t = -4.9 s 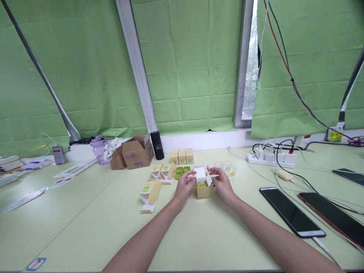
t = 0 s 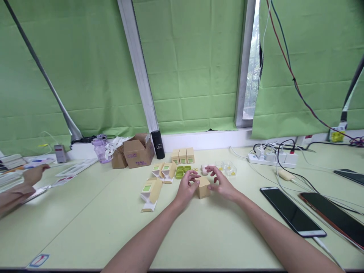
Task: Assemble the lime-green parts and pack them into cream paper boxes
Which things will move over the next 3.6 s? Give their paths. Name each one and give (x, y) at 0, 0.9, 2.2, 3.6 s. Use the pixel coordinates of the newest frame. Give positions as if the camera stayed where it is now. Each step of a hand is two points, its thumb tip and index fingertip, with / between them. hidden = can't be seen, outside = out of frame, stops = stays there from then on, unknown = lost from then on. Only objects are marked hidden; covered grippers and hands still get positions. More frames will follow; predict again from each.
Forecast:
cream paper box: (203, 187) (204, 184) (201, 156) hidden
left hand: (200, 180)/(197, 175) (192, 180)/(193, 175) (192, 182)/(195, 180) (197, 185)/(200, 185)
right hand: (210, 186)/(206, 170) (214, 182)/(210, 174) (206, 158)/(205, 150) unknown

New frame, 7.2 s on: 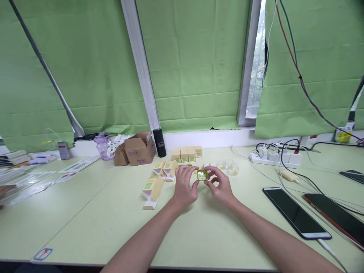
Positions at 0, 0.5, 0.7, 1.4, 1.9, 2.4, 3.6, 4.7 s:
lime-green square cap: (202, 175) (202, 174) (202, 173) (201, 174) (201, 175) (204, 173) (191, 169) (195, 173)
left hand: (196, 181)/(199, 170) (196, 180)/(199, 171) (196, 178)/(198, 170) (197, 174)/(198, 172) (196, 173)/(198, 177) (200, 179)/(200, 180) (194, 175)/(189, 165) (196, 179)/(193, 167)
right hand: (206, 180)/(204, 170) (205, 178)/(206, 170) (205, 177)/(206, 170) (205, 180)/(204, 166) (204, 180)/(203, 169) (206, 178)/(206, 170) (205, 185)/(196, 177) (207, 174)/(204, 172)

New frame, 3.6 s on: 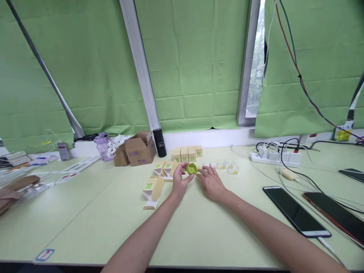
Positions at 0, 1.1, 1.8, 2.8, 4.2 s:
lime-green square cap: (192, 169) (196, 172) (198, 174) (202, 177) (203, 179)
left hand: (194, 174)/(189, 165) (197, 178)/(193, 167) (199, 180)/(196, 168) (201, 184)/(202, 172) (203, 186)/(204, 174)
right hand: (206, 185)/(196, 176) (207, 173)/(205, 172) (211, 171)/(210, 170) (209, 177)/(204, 176) (209, 179)/(204, 180)

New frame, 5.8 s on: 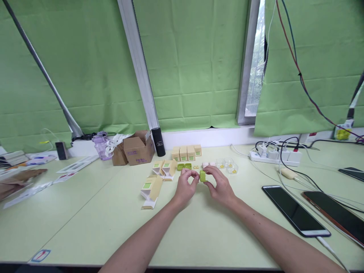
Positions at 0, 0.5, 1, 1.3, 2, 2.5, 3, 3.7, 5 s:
left hand: (198, 176)/(199, 178) (198, 175)/(198, 178) (197, 175)/(197, 179) (197, 175)/(197, 180) (195, 174)/(196, 180) (195, 176)/(195, 169) (201, 180)/(200, 170) (200, 180)/(200, 170) (196, 179)/(198, 167)
right hand: (207, 180)/(203, 171) (207, 180)/(203, 170) (207, 180)/(203, 170) (207, 180)/(203, 170) (208, 179)/(204, 169) (209, 179)/(204, 167) (207, 180)/(202, 176) (207, 180)/(199, 177) (209, 172)/(208, 172)

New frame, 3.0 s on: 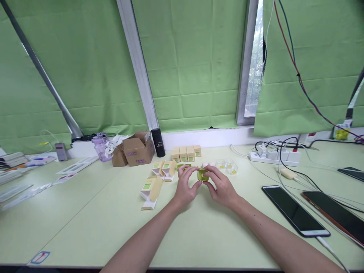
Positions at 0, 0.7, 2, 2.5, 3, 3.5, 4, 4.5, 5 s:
lime-green square cap: (202, 175) (202, 175) (205, 170) (203, 179) (199, 173) (197, 171) (195, 170) stops
small gold ring pin: hidden hidden (203, 177) (204, 175) (196, 175) (191, 172) (190, 171) stops
left hand: (201, 181)/(200, 170) (200, 180)/(200, 171) (196, 180)/(198, 167) (198, 181)/(205, 174) (199, 179)/(199, 169) (199, 177)/(195, 166) (199, 175)/(193, 165) stops
right hand: (207, 181)/(202, 176) (207, 181)/(199, 177) (209, 173)/(208, 172) (206, 174)/(207, 178) (213, 173)/(211, 171) (209, 172)/(206, 169) (206, 168)/(205, 166) (209, 168)/(208, 170) (207, 174)/(209, 168)

